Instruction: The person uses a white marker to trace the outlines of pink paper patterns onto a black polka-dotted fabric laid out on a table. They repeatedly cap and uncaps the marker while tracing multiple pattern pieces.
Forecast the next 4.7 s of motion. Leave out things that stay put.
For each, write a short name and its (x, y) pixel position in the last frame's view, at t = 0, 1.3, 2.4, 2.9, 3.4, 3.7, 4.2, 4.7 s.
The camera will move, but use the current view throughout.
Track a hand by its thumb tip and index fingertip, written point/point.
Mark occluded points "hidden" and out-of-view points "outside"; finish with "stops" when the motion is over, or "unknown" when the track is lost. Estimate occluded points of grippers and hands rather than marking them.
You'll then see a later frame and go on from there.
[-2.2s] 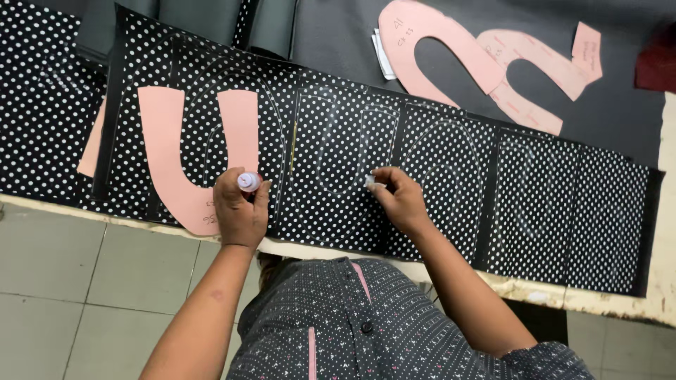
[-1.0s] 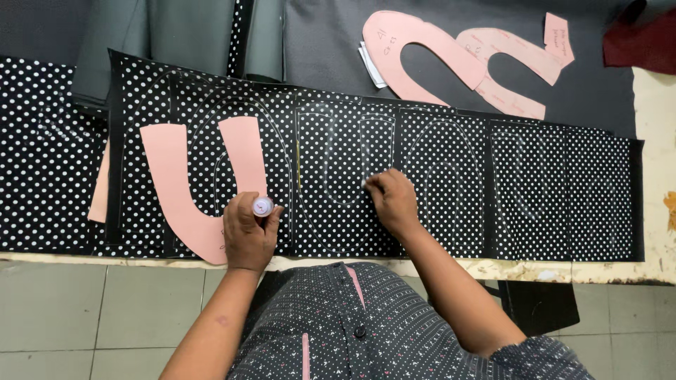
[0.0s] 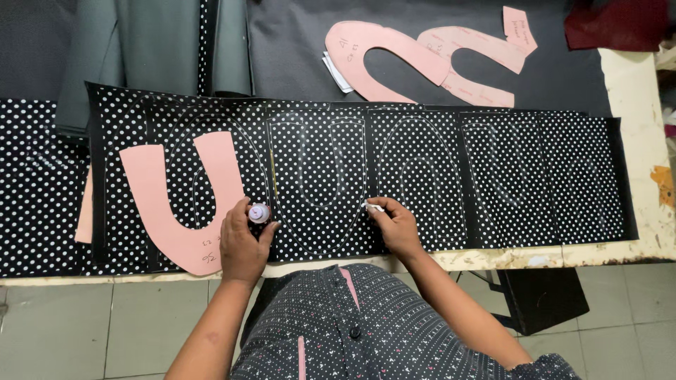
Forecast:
small white cloth scrap: (374, 207) (318, 245) (321, 235) (322, 239) (339, 248) (342, 235) (333, 228) (317, 237)
left hand: (278, 221)/(246, 195) (323, 248)/(330, 246) (319, 238)/(325, 240) (315, 239)/(319, 239) (320, 255)/(322, 252) (306, 247)/(304, 243) (267, 230)/(232, 211) (266, 221)/(253, 199)
right hand: (369, 205)/(364, 198) (342, 241)/(331, 235) (342, 242)/(335, 235) (331, 251)/(332, 247) (337, 235)/(343, 236) (342, 234)/(335, 232) (334, 231)/(330, 227) (321, 238)/(315, 233)

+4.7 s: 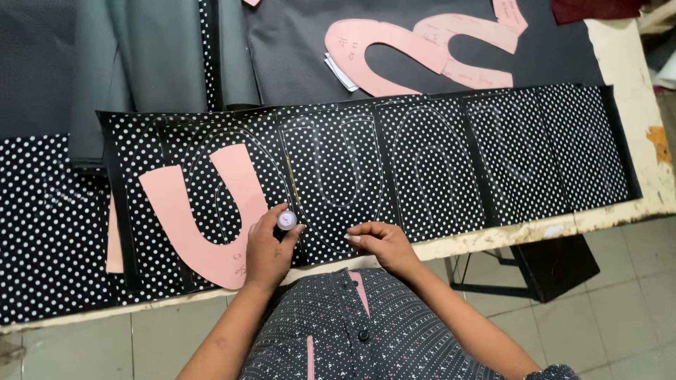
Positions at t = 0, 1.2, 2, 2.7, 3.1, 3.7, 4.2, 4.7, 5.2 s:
small bottle with lilac cap and red label: (286, 221) (350, 174) (335, 157) (266, 165) stops
small white cloth scrap: (352, 237) (362, 195) (347, 187) (359, 145) (359, 148) (364, 152) (362, 152) (365, 153) (368, 153)
left hand: (302, 227)/(286, 207) (333, 192)/(347, 170) (324, 179)/(334, 162) (279, 176)/(259, 162) stops
right hand: (356, 237)/(349, 234) (363, 195)/(358, 197) (347, 180)/(342, 183) (362, 146)/(363, 144) (363, 149)/(364, 146) (367, 151)/(368, 149) (366, 154)/(367, 152) (364, 156)/(367, 155) (363, 158)/(366, 156)

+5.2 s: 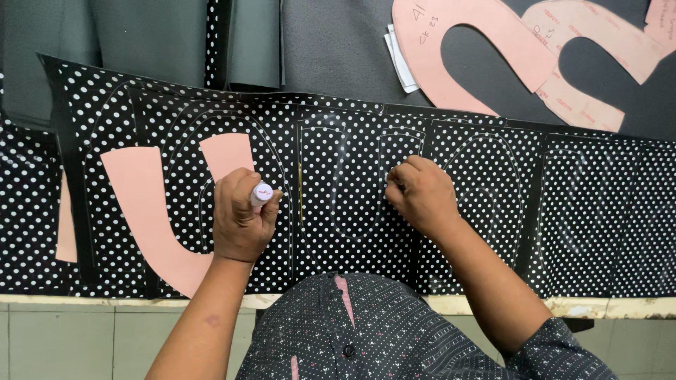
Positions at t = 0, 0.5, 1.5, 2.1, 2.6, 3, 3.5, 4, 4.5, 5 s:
small white cloth scrap: (398, 180) (402, 180) (408, 180) (411, 171) (397, 181) (395, 184) (408, 165) (394, 170) (402, 169) (413, 157)
right hand: (390, 183)/(394, 182) (400, 184)/(398, 176) (407, 183)/(407, 178) (408, 176)/(407, 171) (396, 184)/(397, 181) (393, 186)/(394, 183) (405, 169)/(405, 164) (394, 173)/(394, 169) (400, 173)/(398, 168) (408, 161)/(412, 158)

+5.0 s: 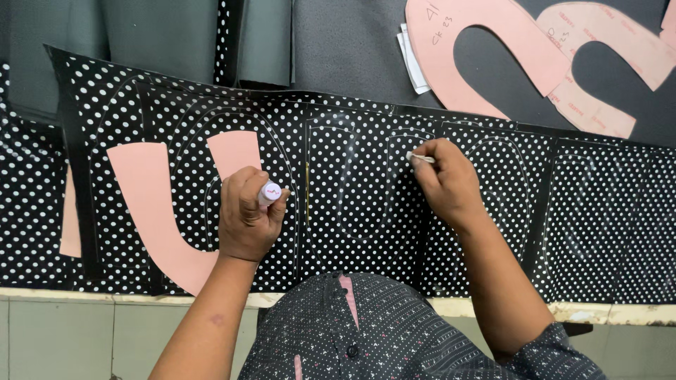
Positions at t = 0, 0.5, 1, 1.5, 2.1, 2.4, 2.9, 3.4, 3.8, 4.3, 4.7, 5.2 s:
small bottle with lilac cap and red label: (268, 194) (268, 195) (269, 195) (269, 194) (267, 195) (268, 195) (268, 195) (267, 195) (264, 191) (261, 189) (261, 200) (267, 221)
small white cloth scrap: (420, 157) (402, 183) (394, 190) (395, 187) (406, 195) (398, 194) (415, 180) (399, 206) (400, 158) (423, 262) (419, 266) (418, 269)
left hand: (289, 190)/(265, 176) (288, 190)/(264, 176) (287, 190)/(265, 177) (288, 191)/(265, 176) (288, 191)/(263, 177) (287, 191)/(264, 177) (287, 191)/(264, 176) (286, 192)/(263, 177) (285, 187)/(263, 174) (281, 187)/(260, 168) (289, 205)/(265, 179) (278, 235)/(257, 198)
right hand: (415, 161)/(419, 157) (401, 187)/(401, 181) (392, 191)/(394, 188) (395, 190)/(396, 186) (405, 199)/(404, 193) (397, 197)/(398, 192) (414, 181)/(415, 178) (401, 211)/(396, 202) (403, 160)/(394, 160) (427, 263)/(420, 249) (418, 264)/(419, 256) (419, 268)/(414, 260)

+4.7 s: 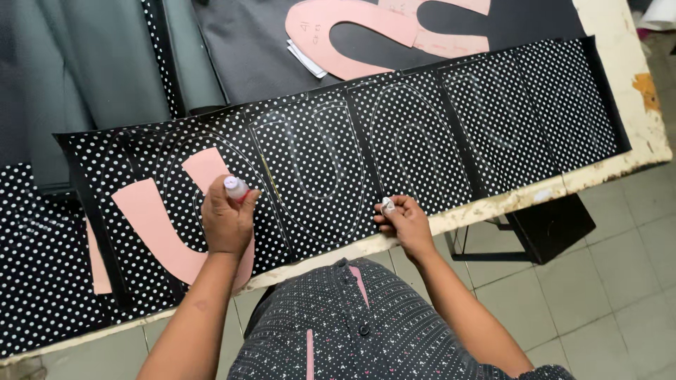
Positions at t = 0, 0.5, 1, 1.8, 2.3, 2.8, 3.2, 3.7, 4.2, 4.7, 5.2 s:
small bottle with lilac cap and red label: (237, 190) (246, 204) stops
small white cloth scrap: (388, 205) (386, 205) (301, 253) (318, 240) (340, 243) (365, 190) (373, 185) (371, 186) (452, 170) stops
left hand: (259, 187)/(234, 174) (260, 214)/(232, 187) (294, 258)/(297, 242) (314, 247)/(322, 242) (331, 247)/(335, 247) (304, 239)/(295, 234) (293, 232)/(293, 228) (290, 229)/(290, 226) (287, 230)/(287, 227) (281, 230)/(280, 229) (278, 230)/(278, 230)
right hand: (386, 203)/(386, 198) (385, 203)/(381, 201) (311, 255)/(307, 251) (334, 244)/(326, 239) (354, 247)/(357, 241) (368, 191)/(360, 188) (374, 188)/(370, 183) (374, 189)/(369, 185) (449, 168)/(448, 162) stops

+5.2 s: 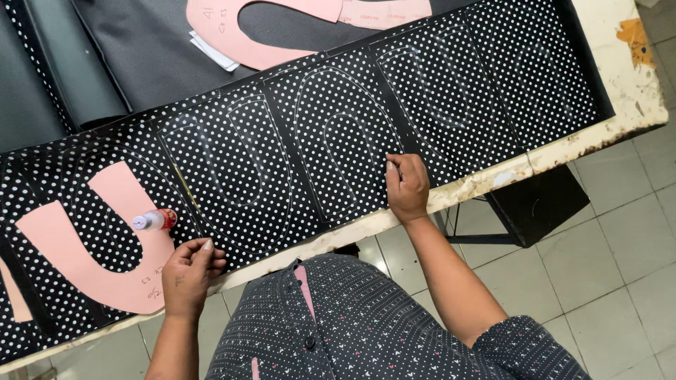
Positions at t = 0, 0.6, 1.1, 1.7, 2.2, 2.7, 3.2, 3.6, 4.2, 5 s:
small white cloth scrap: (392, 164) (394, 164) (394, 169) (395, 168) (394, 166) (392, 166) (345, 175) stops
right hand: (390, 161)/(389, 154) (393, 161)/(391, 151) (388, 163)/(389, 153) (386, 161)/(388, 150) (382, 159)/(387, 146) (380, 157)/(385, 143) (332, 172)/(337, 155) stops

